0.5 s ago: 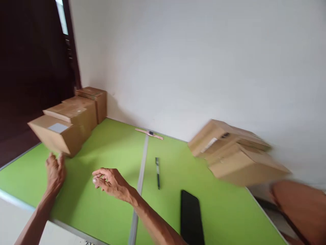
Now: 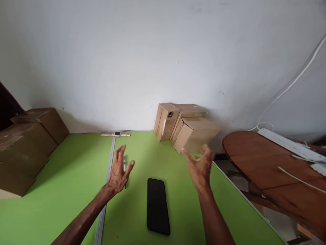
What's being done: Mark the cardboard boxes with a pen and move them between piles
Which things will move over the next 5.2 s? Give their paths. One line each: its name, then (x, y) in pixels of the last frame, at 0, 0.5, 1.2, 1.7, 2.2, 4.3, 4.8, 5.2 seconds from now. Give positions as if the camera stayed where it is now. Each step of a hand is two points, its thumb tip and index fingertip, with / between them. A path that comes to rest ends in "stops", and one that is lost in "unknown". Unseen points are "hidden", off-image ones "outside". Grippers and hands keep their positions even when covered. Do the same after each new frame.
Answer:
plain cardboard box with torn corner: (196, 135) (196, 135) (192, 150) (148, 172) (126, 173) (130, 178) (141, 221) (127, 238)
left hand: (132, 160)/(124, 145) (188, 146)/(173, 134) (185, 158)/(172, 141) (79, 201)/(105, 162) unknown
right hand: (184, 145)/(198, 142) (221, 140)/(206, 141) (216, 158)/(198, 148) (183, 179)/(157, 156) (134, 183)/(133, 152) (130, 189)/(124, 181) unknown

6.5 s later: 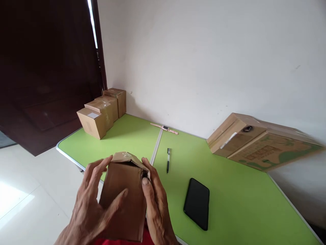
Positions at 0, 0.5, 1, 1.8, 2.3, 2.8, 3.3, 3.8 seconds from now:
plain cardboard box with torn corner: (125, 196) (118, 194) (120, 193) (111, 192) (115, 195) (122, 197) (122, 198) (121, 194)
black and clear pen: (169, 161) (169, 161) (169, 161) (168, 160) (182, 173) (171, 192) (185, 198) (171, 169)
left hand: (120, 186)/(114, 161) (123, 183)/(119, 175) (126, 185)/(127, 184) (114, 161)/(122, 159) (113, 164)/(121, 162) (119, 166)/(128, 165) (119, 166)/(126, 167) (121, 167)/(123, 163)
right hand: (145, 177)/(144, 160) (132, 189)/(131, 165) (135, 192)/(128, 170) (167, 160)/(169, 163) (167, 162)/(166, 164) (157, 183)/(153, 177) (167, 186)/(161, 187) (167, 172)/(170, 175)

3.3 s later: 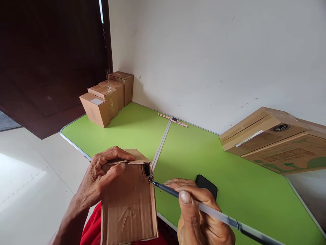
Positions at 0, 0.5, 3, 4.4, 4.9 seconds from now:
plain cardboard box with torn corner: (129, 199) (134, 198) (130, 215) (104, 181) (86, 142)
black and clear pen: (211, 212) (179, 163) hidden (173, 166) (173, 166)
black smartphone: (207, 186) (207, 186) (195, 210) (198, 184) (198, 184)
left hand: (126, 162)/(134, 163) (129, 164)/(130, 157) (127, 160)/(134, 162) (68, 167)/(91, 145) (102, 160)/(82, 145)
right hand: (187, 193)/(178, 193) (173, 166)/(177, 169) (237, 211)/(187, 196) unknown

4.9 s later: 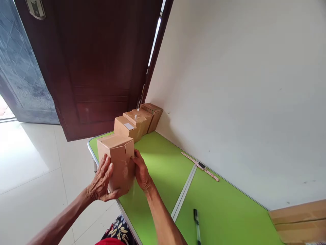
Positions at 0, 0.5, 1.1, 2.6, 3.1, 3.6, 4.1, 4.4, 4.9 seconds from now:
plain cardboard box with torn corner: (117, 163) (126, 165) (114, 134) hidden (116, 136) stops
long narrow cardboard box with dark round hole: (301, 223) (301, 223) (301, 223) outside outside outside outside outside outside
left hand: (121, 186)/(112, 165) (125, 198)/(102, 163) (117, 152)/(102, 133) (323, 219)/(291, 213) (231, 233)/(223, 212) (207, 240)/(205, 211) (221, 196)/(210, 175) (205, 187)/(199, 185) (205, 200)/(192, 204)
right hand: (132, 155)/(128, 152) (137, 177)/(133, 170) (114, 151)/(119, 142) outside/(295, 236) outside unknown

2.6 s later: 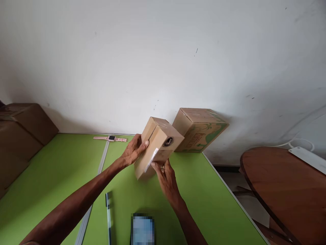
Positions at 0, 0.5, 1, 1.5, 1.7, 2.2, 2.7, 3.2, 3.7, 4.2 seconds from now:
left hand: (149, 139)/(146, 142) outside/(89, 208) outside/(61, 239) (17, 244)/(58, 183) (45, 213)/(72, 193) (37, 241)/(60, 233) outside unknown
right hand: (154, 159)/(155, 153) outside/(118, 222) unknown

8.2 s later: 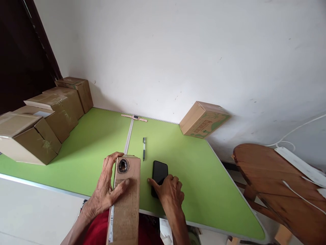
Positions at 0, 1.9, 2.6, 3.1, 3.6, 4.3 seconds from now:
long narrow cardboard box with dark round hole: (125, 200) hidden hidden (124, 205) (123, 206) (128, 193)
black smartphone: (159, 177) (138, 195) (159, 184) (172, 178) (171, 182) (169, 185)
right hand: (154, 176)/(164, 177) (155, 184)/(137, 181) unknown

